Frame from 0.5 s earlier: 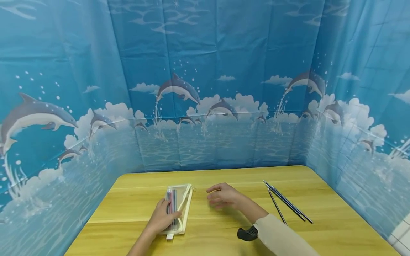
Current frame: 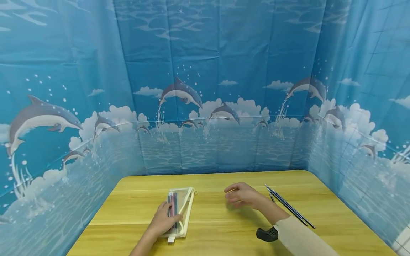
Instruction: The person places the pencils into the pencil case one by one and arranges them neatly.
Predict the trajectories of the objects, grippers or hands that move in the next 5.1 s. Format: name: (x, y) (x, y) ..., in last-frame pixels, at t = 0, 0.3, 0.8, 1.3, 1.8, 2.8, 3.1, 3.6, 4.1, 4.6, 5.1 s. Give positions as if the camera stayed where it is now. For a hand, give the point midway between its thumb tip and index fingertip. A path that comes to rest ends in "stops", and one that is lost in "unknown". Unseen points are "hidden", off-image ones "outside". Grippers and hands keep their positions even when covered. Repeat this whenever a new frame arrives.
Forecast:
dark blue pencil: (292, 208) (292, 208) (292, 208) (292, 208) (292, 208) (292, 207) (291, 205) (291, 202) (277, 201) (267, 202) (253, 204)
right hand: (232, 194) (242, 193) (257, 192) (275, 189) (287, 192) (295, 201) (295, 201) (288, 195) (273, 195) (265, 195) (254, 195)

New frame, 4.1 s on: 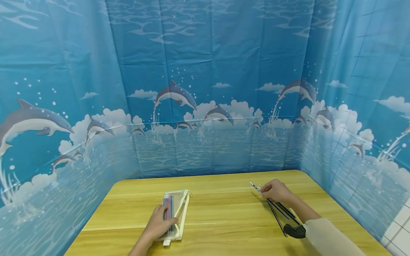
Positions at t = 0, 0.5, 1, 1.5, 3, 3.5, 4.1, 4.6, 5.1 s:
dark blue pencil: (271, 201) (261, 201) (248, 204) (232, 208) (189, 215) (182, 212) hidden hidden hidden
right hand: (267, 194) (259, 195) (248, 195) (233, 199) (192, 207) (186, 205) (183, 206) (188, 204) (195, 202)

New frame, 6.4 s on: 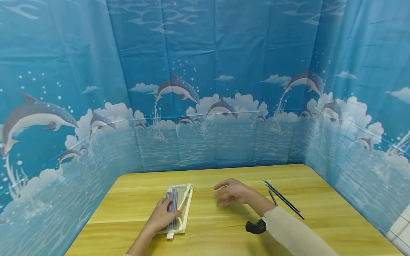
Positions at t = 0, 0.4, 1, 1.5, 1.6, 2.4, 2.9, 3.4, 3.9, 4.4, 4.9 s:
dark blue pencil: (283, 196) (283, 196) (283, 196) (283, 196) (283, 196) (282, 196) (284, 196) (279, 189) (264, 190) (254, 188) (239, 192)
right hand: (221, 191) (231, 189) (252, 185) (272, 181) (276, 182) (285, 190) (286, 192) (282, 185) (269, 185) (258, 184) (245, 188)

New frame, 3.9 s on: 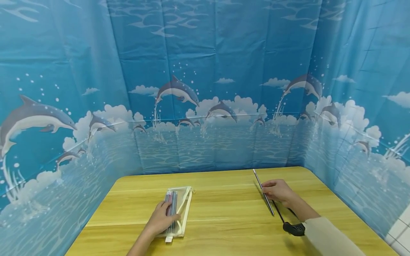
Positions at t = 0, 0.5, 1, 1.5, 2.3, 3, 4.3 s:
dark blue pencil: (264, 193) (253, 191) (239, 194) (225, 200) (204, 212) (190, 211) hidden
right hand: (268, 187) (258, 187) (244, 190) (230, 196) (208, 206) (194, 205) (194, 202)

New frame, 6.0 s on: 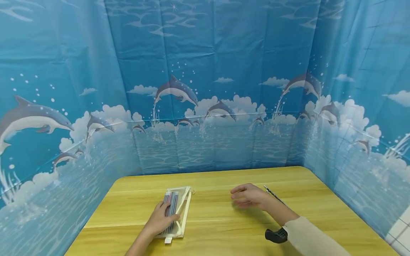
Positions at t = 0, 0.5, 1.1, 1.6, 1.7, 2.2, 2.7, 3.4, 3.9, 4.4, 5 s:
dark blue pencil: (277, 197) (277, 197) (277, 197) (285, 205) (284, 204) (284, 199) (270, 198) (252, 201) (239, 204) (222, 207) (200, 213)
right hand: (238, 195) (264, 192) (287, 194) (287, 201) (287, 201) (285, 197) (272, 194) (254, 197) (241, 200) (224, 205) (205, 212)

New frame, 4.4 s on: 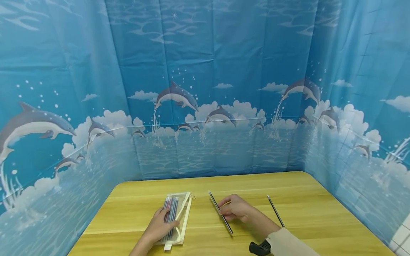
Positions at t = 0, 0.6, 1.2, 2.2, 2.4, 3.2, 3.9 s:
dark blue pencil: (221, 212) (200, 218) (185, 216) hidden hidden hidden hidden
right hand: (224, 210) (205, 217) (189, 210) (191, 210) (193, 210) (215, 208) (242, 203)

